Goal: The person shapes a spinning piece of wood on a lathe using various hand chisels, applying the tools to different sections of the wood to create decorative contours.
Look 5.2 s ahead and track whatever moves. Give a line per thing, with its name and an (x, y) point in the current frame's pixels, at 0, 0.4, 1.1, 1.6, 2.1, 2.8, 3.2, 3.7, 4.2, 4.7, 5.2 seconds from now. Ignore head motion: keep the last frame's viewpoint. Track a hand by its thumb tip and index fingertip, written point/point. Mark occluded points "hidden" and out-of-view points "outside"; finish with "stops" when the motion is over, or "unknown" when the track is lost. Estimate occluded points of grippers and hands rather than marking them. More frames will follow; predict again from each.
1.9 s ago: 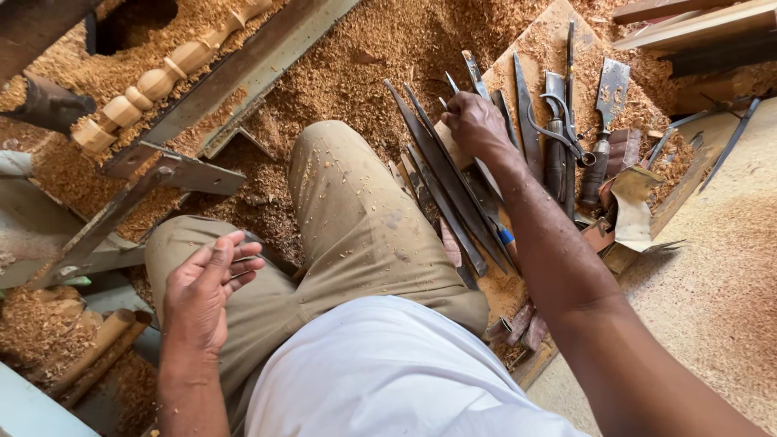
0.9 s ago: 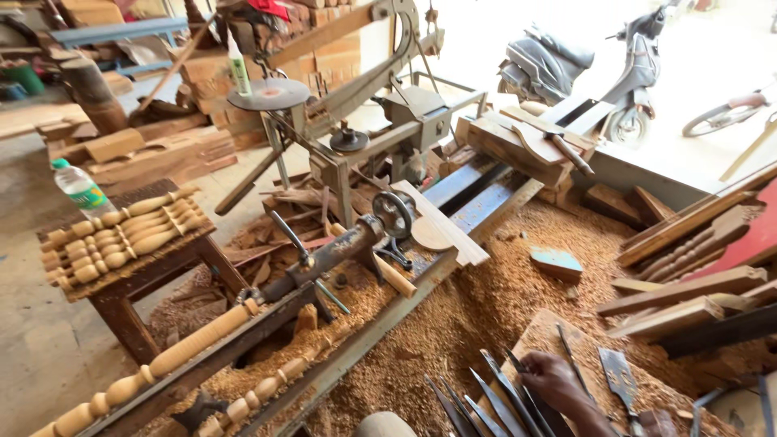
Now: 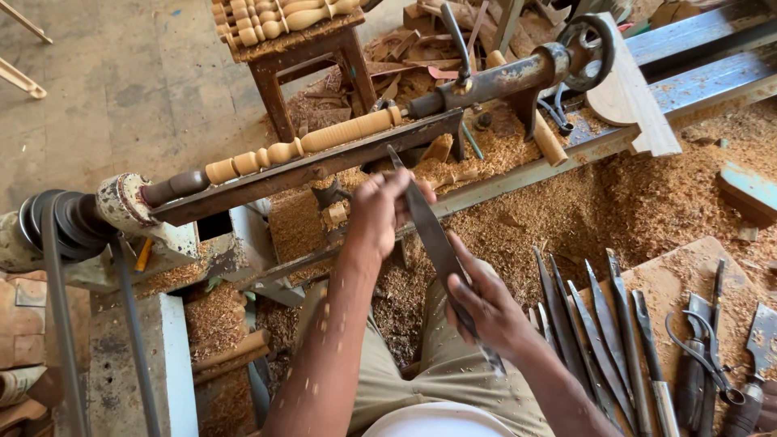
wide flat dark steel chisel: (439, 252) (417, 228) (396, 228) (397, 227) (433, 216) (436, 215) (434, 216) (397, 225) (394, 230) (428, 219) (414, 223)
left hand: (403, 173)/(412, 178) (372, 142)/(391, 142) (368, 133)/(377, 140) (376, 135)/(386, 143) (373, 137)/(381, 141) (371, 137)/(386, 145) (374, 136)/(384, 142) (374, 135)/(380, 139) (378, 135)/(388, 145) (373, 134)/(382, 139) (373, 134)/(390, 142)
right hand: (454, 284)/(453, 241) (416, 232)/(416, 199) (390, 233)/(400, 203) (391, 231)/(402, 200) (430, 210)/(422, 184) (434, 208)/(425, 183) (430, 209)/(424, 184) (393, 233)/(404, 203) (384, 234)/(398, 204) (424, 212)/(423, 184) (411, 219)/(414, 191)

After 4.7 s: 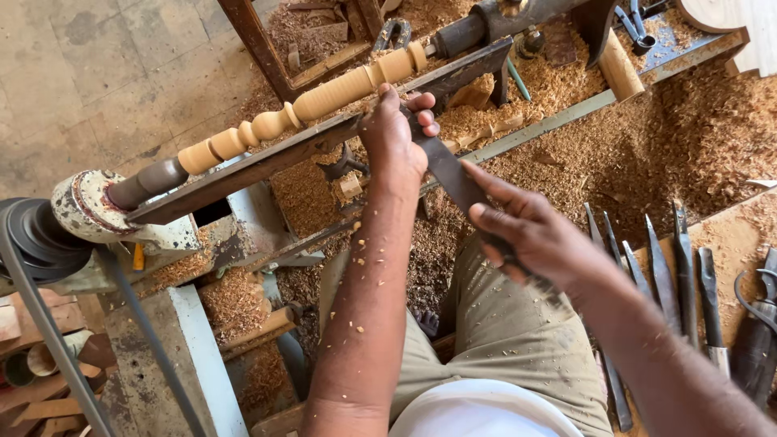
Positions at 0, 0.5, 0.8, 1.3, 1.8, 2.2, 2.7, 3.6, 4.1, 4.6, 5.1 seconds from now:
wide flat dark steel chisel: (469, 198) (451, 203) (475, 184) (472, 185) (454, 206) (416, 222) (413, 219) (458, 192) (418, 215) (432, 219) (467, 194)
left hand: (388, 86)/(399, 90) (387, 86)/(411, 95) (380, 91)/(399, 95) (376, 93)/(398, 96) (378, 91)/(400, 98) (385, 97)/(409, 106) (386, 93)/(409, 103) (381, 94)/(392, 94) (384, 94)/(402, 101) (390, 95)/(410, 103) (378, 96)/(392, 99)
right hand: (475, 211)/(466, 163) (458, 221)/(454, 172) (489, 197)/(468, 154) (488, 194)/(464, 155) (465, 217)/(454, 172) (416, 244)/(426, 192) (408, 246)/(423, 196) (460, 214)/(455, 168) (416, 241)/(425, 192) (428, 241)/(437, 191) (471, 208)/(457, 162)

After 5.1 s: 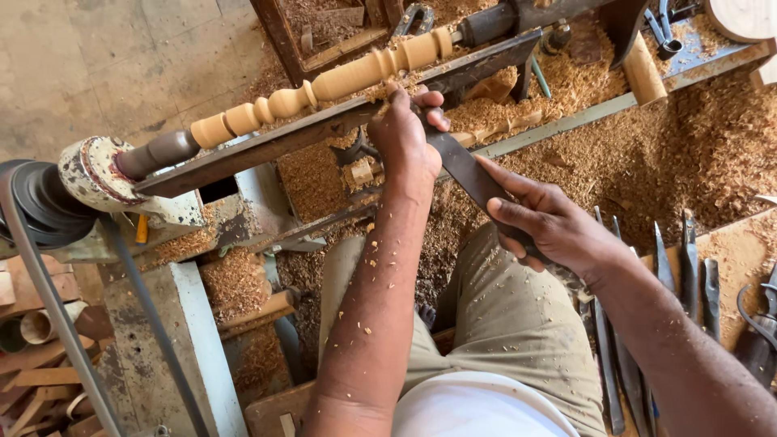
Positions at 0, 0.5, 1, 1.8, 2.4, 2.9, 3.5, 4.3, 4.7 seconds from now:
wide flat dark steel chisel: (482, 189) (454, 209) (436, 204) (429, 219) (420, 224) (419, 226) (421, 224) (496, 204) (652, 250)
left hand: (397, 81)/(411, 85) (400, 80)/(407, 78) (412, 78)/(423, 85) (420, 75)/(435, 85) (425, 81)/(438, 86) (427, 80)/(440, 87) (426, 84)/(434, 77) (434, 71)/(459, 82) (483, 56)/(483, 73)
right hand: (489, 204)/(476, 155) (457, 226)/(460, 177) (444, 235)/(455, 185) (427, 237)/(445, 186) (419, 242)/(440, 192) (417, 243)/(439, 194) (416, 241)/(438, 190) (499, 224)/(485, 170) (623, 273)/(623, 259)

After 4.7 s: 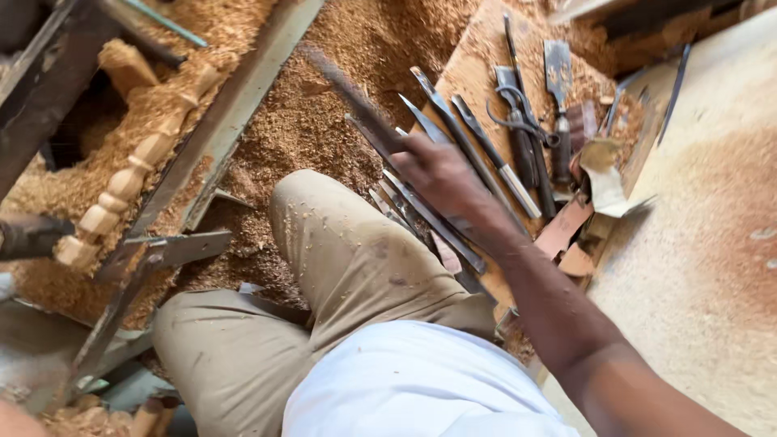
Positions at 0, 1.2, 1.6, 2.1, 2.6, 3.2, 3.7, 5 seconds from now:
wide flat dark steel chisel: (382, 131) hidden (462, 158) stops
round gouge with pale handle: (497, 158) (402, 130) (109, 266) (80, 259) (87, 248) (90, 246) (101, 229) (100, 218)
left hand: (130, 50)/(154, 66) (169, 159)/(185, 157) outside/(18, 149) outside outside/(7, 154) outside/(6, 159) outside/(21, 143) outside/(15, 139)
right hand: (396, 160)/(395, 148) (448, 142)/(442, 124) (190, 260)/(163, 214) (109, 263)/(92, 222) (124, 250)/(107, 211) (128, 247)/(111, 211) (129, 229)/(107, 196) (134, 214)/(110, 182)

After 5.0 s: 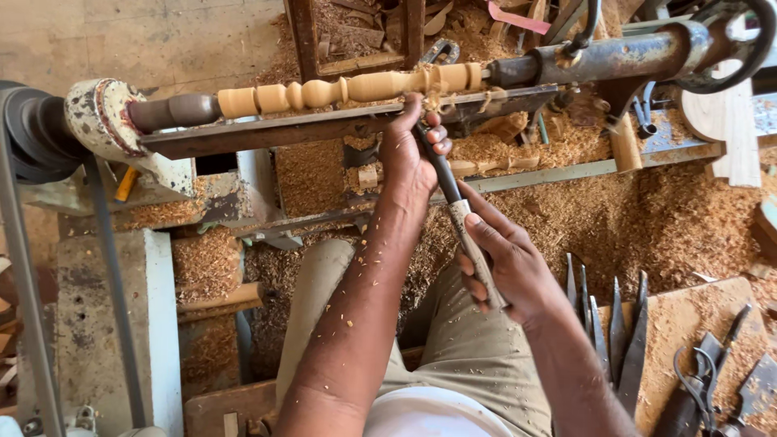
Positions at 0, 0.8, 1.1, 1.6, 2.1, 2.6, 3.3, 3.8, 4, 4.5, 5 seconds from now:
round gouge with pale handle: (456, 204) (439, 206) (437, 205) (457, 200) (434, 208) (445, 206) (431, 213) (429, 213) (430, 215) (439, 208) (437, 214)
left hand: (412, 96)/(417, 103) (420, 94)/(424, 103) (420, 95)/(428, 97) (406, 96)/(413, 102) (419, 97)/(425, 103) (409, 99)/(416, 105) (395, 101)/(400, 111) (392, 102)/(399, 112) (392, 100)/(399, 110) (409, 94)/(414, 98) (397, 104)/(399, 108)
right hand: (475, 220)/(464, 183) (449, 228)/(450, 190) (447, 227)/(447, 190) (474, 214)/(460, 180) (442, 228)/(442, 191) (458, 224)/(450, 186) (441, 232)/(437, 194) (440, 235)/(438, 197) (440, 234)/(436, 193) (454, 228)/(450, 190) (451, 233)/(446, 195)

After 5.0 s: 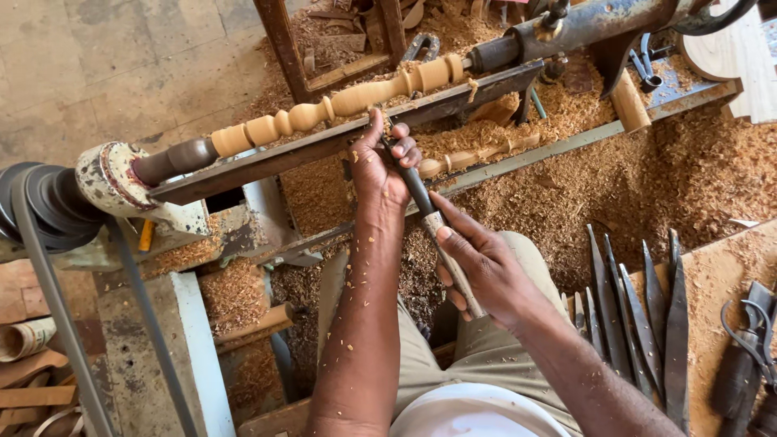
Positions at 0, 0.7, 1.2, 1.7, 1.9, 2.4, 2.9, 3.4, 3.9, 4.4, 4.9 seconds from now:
round gouge with pale handle: (430, 215) (437, 206) (445, 205) (427, 213) (416, 215) (418, 214) (428, 207) (438, 202) (441, 201) (436, 206) (450, 202)
left hand: (373, 112)/(377, 115) (390, 98)/(395, 98) (390, 99)/(396, 101) (368, 109)/(374, 118) (363, 110)/(368, 119) (364, 107)/(374, 116) (374, 99)/(379, 109) (389, 96)/(393, 102) (396, 94)/(400, 102) (406, 92)/(412, 98) (395, 100)/(402, 105)
right hand: (443, 234)/(435, 196) (450, 226)/(443, 186) (458, 221)/(448, 183) (437, 229)/(430, 191) (425, 235)/(421, 197) (428, 235)/(423, 195) (441, 229)/(434, 190) (454, 218)/(445, 182) (455, 219)/(446, 183) (451, 227)/(445, 188) (459, 220)/(446, 183)

